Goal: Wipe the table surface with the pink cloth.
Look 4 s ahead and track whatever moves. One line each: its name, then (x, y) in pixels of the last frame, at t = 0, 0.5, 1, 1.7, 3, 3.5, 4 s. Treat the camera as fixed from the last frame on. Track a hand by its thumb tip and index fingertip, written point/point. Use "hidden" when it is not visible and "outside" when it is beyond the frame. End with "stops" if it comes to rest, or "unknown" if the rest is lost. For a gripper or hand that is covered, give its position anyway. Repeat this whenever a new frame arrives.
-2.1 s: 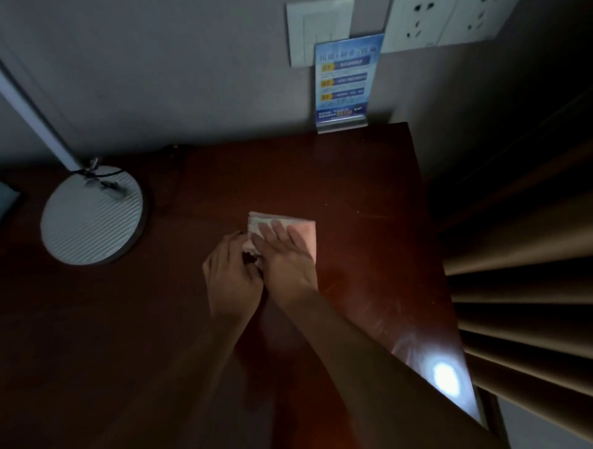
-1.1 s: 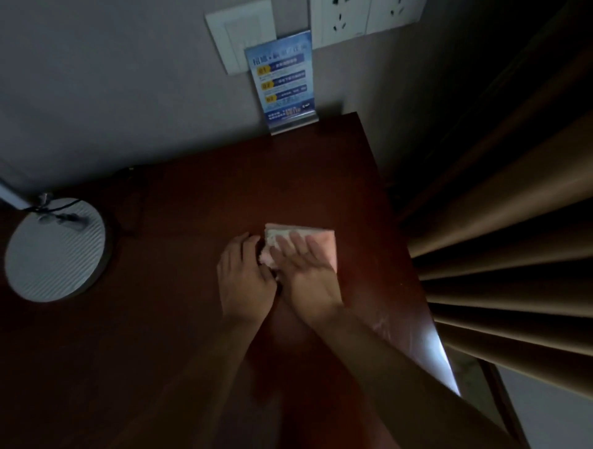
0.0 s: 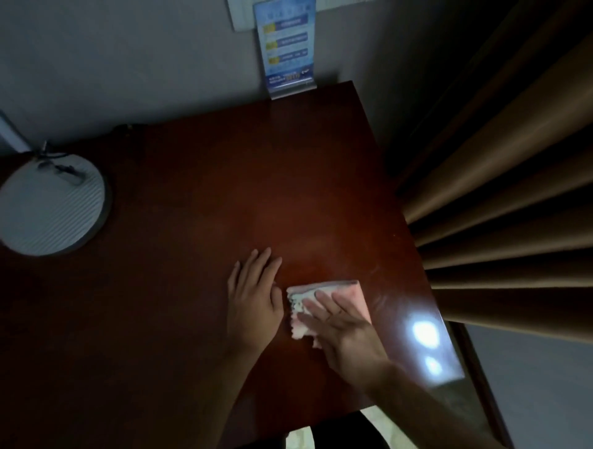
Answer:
pink cloth: (328, 311) (384, 317) (407, 292) (420, 337) (235, 335) (266, 294) (336, 176)
left hand: (270, 284)/(277, 259) (285, 291)/(294, 263) (344, 266)/(349, 237) (346, 267)/(347, 243) (187, 343)/(186, 309) (224, 283)/(220, 255) (283, 211)/(270, 175)
right hand: (320, 339)/(302, 318) (363, 330)/(357, 305) (388, 303)/(386, 277) (392, 347)/(397, 321) (218, 373)/(213, 349) (249, 333)/(248, 314) (319, 189)/(311, 168)

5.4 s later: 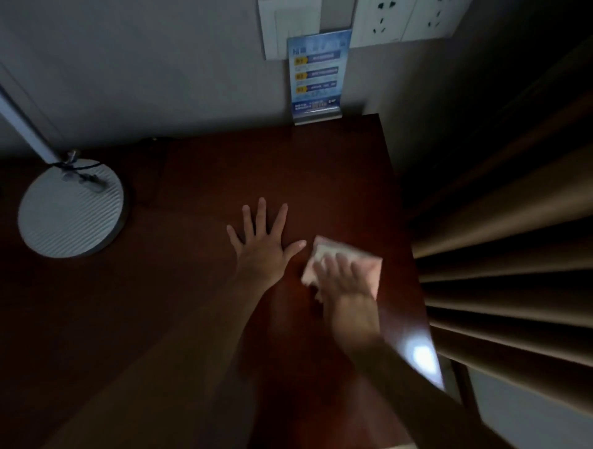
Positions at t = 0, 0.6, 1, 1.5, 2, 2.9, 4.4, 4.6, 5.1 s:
pink cloth: (343, 270) (273, 328) (207, 306) (25, 390) outside outside outside (21, 422) (249, 396)
left hand: (304, 238)/(283, 204) (234, 310)/(226, 277) (123, 380)/(104, 348) outside outside outside outside outside (169, 423)/(181, 375)
right hand: (325, 292)/(321, 266) (258, 357)/(251, 330) (196, 325)/(183, 301) (12, 412)/(1, 388) outside outside outside outside (228, 409)/(225, 378)

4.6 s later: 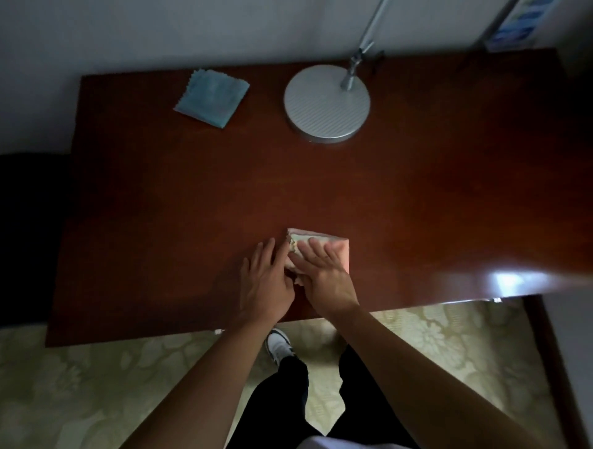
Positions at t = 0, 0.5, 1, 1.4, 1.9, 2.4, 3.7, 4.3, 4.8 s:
pink cloth: (319, 256) (482, 246) (584, 247) (447, 223) (344, 196) (313, 191) (429, 285) (425, 288) (279, 327)
left hand: (284, 274)/(284, 239) (439, 259)/(439, 227) (460, 252)/(451, 223) (369, 256)/(353, 225) (296, 242)/(280, 211) (293, 245)/(278, 211) (414, 296)/(406, 290) (427, 305)/(410, 300) (265, 354)/(263, 348)
right hand: (303, 271)/(292, 251) (473, 256)/(468, 234) (573, 246)/(574, 225) (434, 234)/(427, 213) (333, 212)/(319, 192) (300, 203)/(288, 185) (459, 311)/(426, 275) (473, 281)/(452, 295) (298, 356)/(281, 328)

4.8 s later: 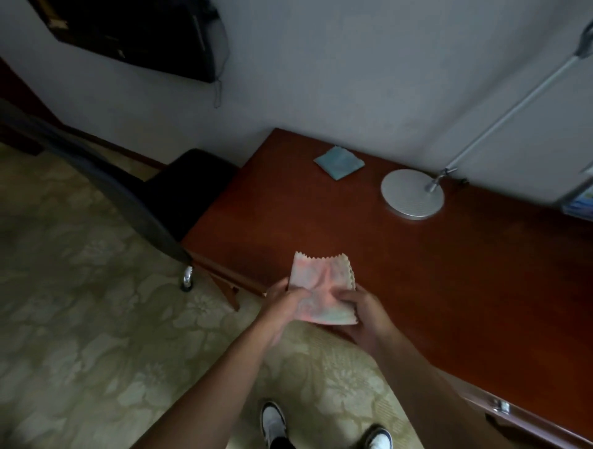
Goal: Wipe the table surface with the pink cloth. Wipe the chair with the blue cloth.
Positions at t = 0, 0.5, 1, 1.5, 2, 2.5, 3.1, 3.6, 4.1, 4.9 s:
pink cloth: (322, 289) (284, 243) (293, 163) (293, 150) (293, 151) (293, 151) (293, 151) (293, 151) (293, 151) hidden
blue cloth: (339, 163) (339, 163) (339, 163) (343, 162) (348, 161) (294, 166) (127, 156) (21, 177) (34, 126) (27, 105)
left hand: (309, 293)/(310, 289) (262, 241)/(262, 232) (276, 155)/(277, 147) (276, 135)/(273, 130) (276, 143)/(282, 141) (280, 137)/(288, 145) (90, 125)/(90, 117) outside outside (5, 109)/(20, 105)
right hand: (330, 297)/(326, 284) (288, 243)/(287, 237) (306, 162)/(306, 156) (318, 144)/(324, 144) (336, 147)/(341, 146) (295, 136)/(283, 131) (75, 131)/(94, 142) outside outside (9, 115)/outside

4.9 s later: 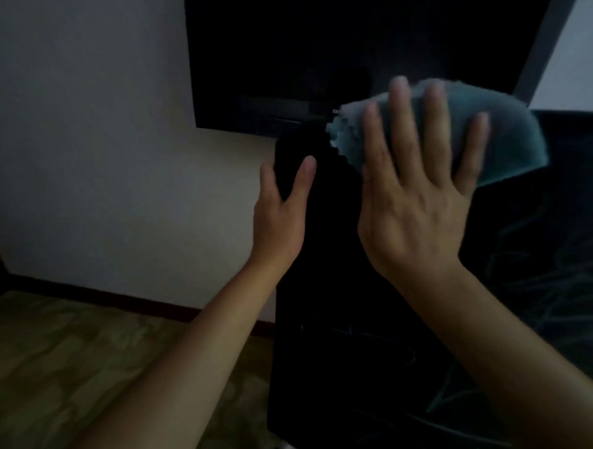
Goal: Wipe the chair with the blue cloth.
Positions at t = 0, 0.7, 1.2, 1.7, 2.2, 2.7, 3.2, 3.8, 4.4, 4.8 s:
blue cloth: (438, 134) (331, 262) (323, 250) (403, 183) (483, 212) (471, 277) (543, 340) outside outside outside
left hand: (310, 159)/(303, 163) (282, 227)/(292, 227) (271, 259)/(284, 260) (357, 292)/(321, 208) (392, 265)/(368, 198) (425, 248)/(441, 202) (499, 245)/(528, 187) outside outside outside
right hand: (381, 159)/(389, 99) (299, 293)/(290, 251) (300, 285)/(292, 242) (369, 214)/(369, 161) (453, 233)/(473, 182) (459, 298)/(463, 254) (524, 353)/(541, 314) (591, 355)/outside outside outside

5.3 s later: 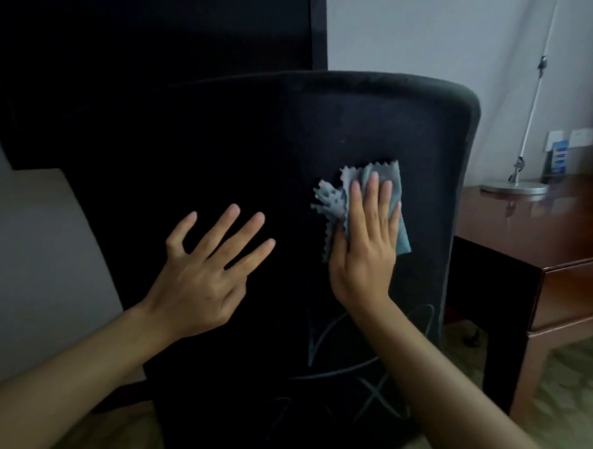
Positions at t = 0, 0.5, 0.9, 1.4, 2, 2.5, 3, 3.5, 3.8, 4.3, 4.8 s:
blue cloth: (365, 209) (304, 253) (274, 358) (281, 361) (384, 353) (426, 313) (437, 240) (437, 195) (425, 297) (407, 301) (399, 315)
left hand: (242, 263)/(265, 230) (236, 276)/(247, 242) (192, 331)/(207, 296) (204, 340)/(211, 300) (311, 311)/(338, 276) (351, 312)/(372, 290) (355, 314)/(374, 294) (363, 310)/(379, 287) (356, 296)/(374, 274) (318, 327)/(341, 307) (322, 330)/(348, 308)
right hand: (347, 217)/(362, 183) (288, 270)/(285, 235) (267, 386)/(247, 355) (272, 383)/(261, 348) (371, 361)/(397, 338) (412, 322)/(443, 301) (433, 249)/(456, 226) (427, 206)/(450, 175) (415, 304)/(438, 281) (396, 313)/(418, 288) (389, 324)/(415, 300)

